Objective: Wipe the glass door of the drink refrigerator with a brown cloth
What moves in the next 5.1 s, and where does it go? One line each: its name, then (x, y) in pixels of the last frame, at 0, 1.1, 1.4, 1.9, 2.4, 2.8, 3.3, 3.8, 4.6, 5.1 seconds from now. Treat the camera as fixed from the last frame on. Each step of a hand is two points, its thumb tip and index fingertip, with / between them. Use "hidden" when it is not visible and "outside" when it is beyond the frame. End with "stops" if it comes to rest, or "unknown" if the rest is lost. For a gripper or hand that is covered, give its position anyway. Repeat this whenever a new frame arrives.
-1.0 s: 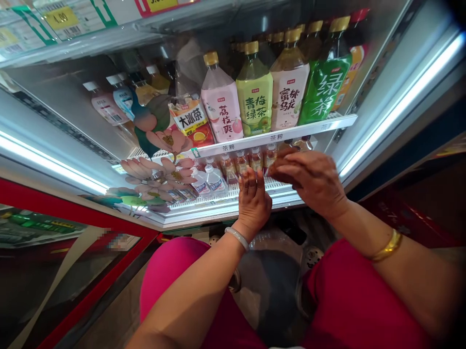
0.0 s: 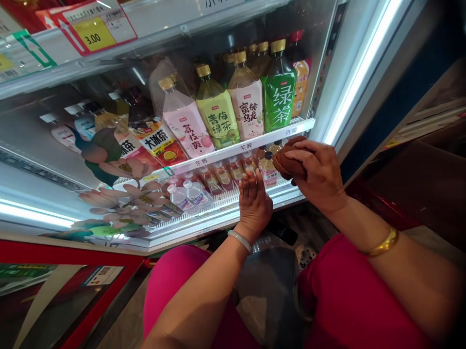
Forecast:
brown cloth: (289, 158) (290, 180) (291, 177) (292, 168) (301, 147) (334, 116) (369, 47) outside hidden hidden
left hand: (264, 195)/(260, 175) (278, 187)/(275, 161) (278, 187)/(276, 161) (278, 188)/(275, 161) (280, 178)/(288, 150) (307, 138)/(328, 89) (342, 71)/outside unknown
right hand: (290, 169)/(283, 160) (288, 177)/(282, 170) (288, 174)/(283, 167) (295, 169)/(290, 154) (300, 157)/(306, 131) (316, 125)/(332, 84) (355, 60)/(371, 2) unknown

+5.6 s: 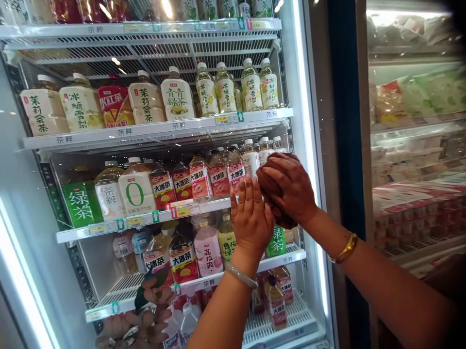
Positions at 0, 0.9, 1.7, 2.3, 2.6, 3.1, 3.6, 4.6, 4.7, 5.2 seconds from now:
brown cloth: (275, 190) (263, 179) (215, 203) (196, 193) (174, 213) (153, 204) (129, 214) (77, 243) (68, 237) (52, 220)
left hand: (264, 205)/(255, 182) (260, 201)/(247, 175) (201, 207)/(185, 181) (168, 211)/(153, 183) (151, 215)/(135, 186) (130, 222)/(117, 193) (93, 237)/(81, 207) (13, 257)/(13, 219) outside outside
right hand: (266, 192)/(263, 177) (257, 176)/(252, 162) (207, 199)/(195, 188) (188, 193)/(179, 179) (165, 211)/(151, 202) (146, 207)/(132, 195) (113, 222)/(102, 210) (49, 251)/(35, 239) (33, 260)/(21, 247) outside

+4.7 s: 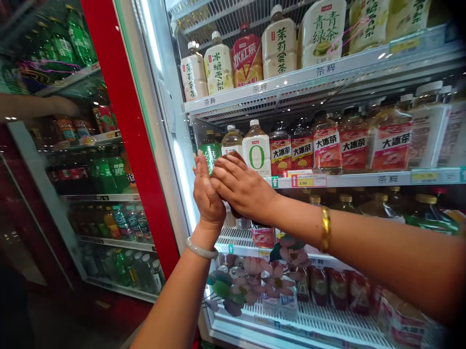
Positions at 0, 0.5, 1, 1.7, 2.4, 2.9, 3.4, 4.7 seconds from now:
brown cloth: (234, 176) (226, 159) (253, 114) (327, 107) (459, 75) (458, 85) (459, 57) outside
left hand: (207, 180)/(202, 151) (198, 157)/(191, 136) (210, 116)/(201, 90) (272, 91)/(265, 55) (352, 56)/(352, 5) (395, 54)/outside (400, 60)/outside outside
right hand: (219, 189)/(209, 178) (204, 149)/(192, 137) (230, 98)/(218, 91) (304, 82)/(286, 75) (434, 45)/(415, 22) (441, 41)/(430, 16) (459, 12)/outside outside

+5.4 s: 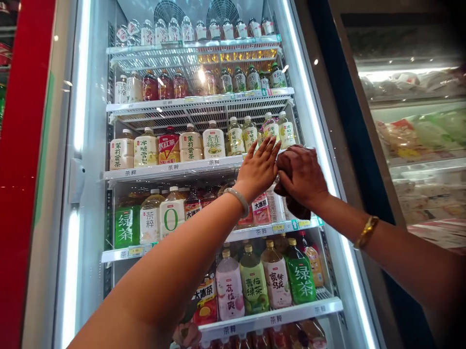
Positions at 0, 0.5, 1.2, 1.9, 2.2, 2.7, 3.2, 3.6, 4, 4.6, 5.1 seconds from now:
brown cloth: (291, 179) (297, 182) (302, 163) (315, 194) (315, 148) (309, 163) (293, 181) (293, 195) (291, 214) (299, 212) (298, 210)
left hand: (274, 161)/(278, 141) (277, 163)/(282, 143) (277, 164)/(283, 144) (279, 169)/(287, 150) (279, 169)/(287, 150) (279, 169)/(287, 150) (280, 169)/(286, 149) (279, 168)/(284, 149) (277, 171)/(284, 151) (276, 175)/(282, 155) (275, 180)/(281, 157)
right hand: (281, 167)/(284, 150) (287, 178)/(290, 158) (290, 164)/(289, 147) (303, 189)/(304, 171) (305, 146)/(304, 129) (300, 160)/(301, 143) (285, 180)/(282, 162) (286, 190)/(284, 170) (285, 208)/(285, 188) (290, 215)/(285, 196) (287, 212)/(277, 197)

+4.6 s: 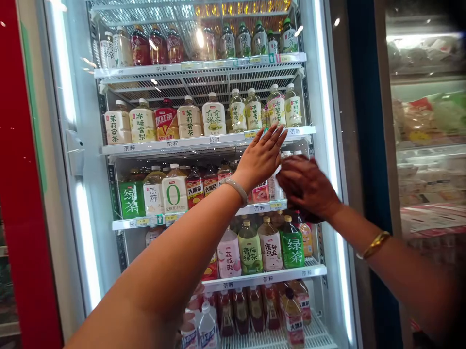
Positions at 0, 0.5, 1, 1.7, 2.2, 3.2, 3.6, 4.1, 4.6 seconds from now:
brown cloth: (297, 190) (296, 188) (298, 187) (320, 204) (308, 214) (289, 209) (280, 205) (259, 206) (240, 201)
left hand: (278, 152)/(286, 132) (277, 158)/(285, 134) (278, 160)/(287, 137) (276, 178)/(282, 155) (276, 189)/(280, 166) (274, 190)/(276, 168) (260, 193)/(262, 170) (240, 196)/(241, 173) (223, 198)/(223, 174)
right hand: (288, 193)/(285, 174) (285, 190)/(277, 175) (288, 189)/(283, 170) (305, 198)/(313, 176) (297, 207)/(304, 187) (282, 205)/(282, 186) (272, 199)/(274, 180) (254, 207)/(248, 189) (232, 207)/(224, 189)

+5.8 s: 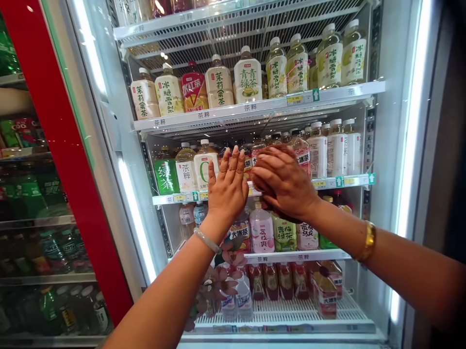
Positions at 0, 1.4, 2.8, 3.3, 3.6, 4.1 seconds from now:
brown cloth: (273, 184) (220, 187) (187, 202) (211, 215) (222, 222) (246, 238)
left hand: (244, 177)/(245, 151) (197, 191)/(193, 167) (157, 216)/(154, 192) (179, 230)/(171, 208) (200, 235)/(187, 216) (221, 243)/(212, 223)
right hand: (263, 185)/(255, 163) (204, 195)/(193, 181) (172, 207)/(164, 198) (200, 225)/(191, 214) (215, 242)/(205, 233) (241, 251)/(231, 242)

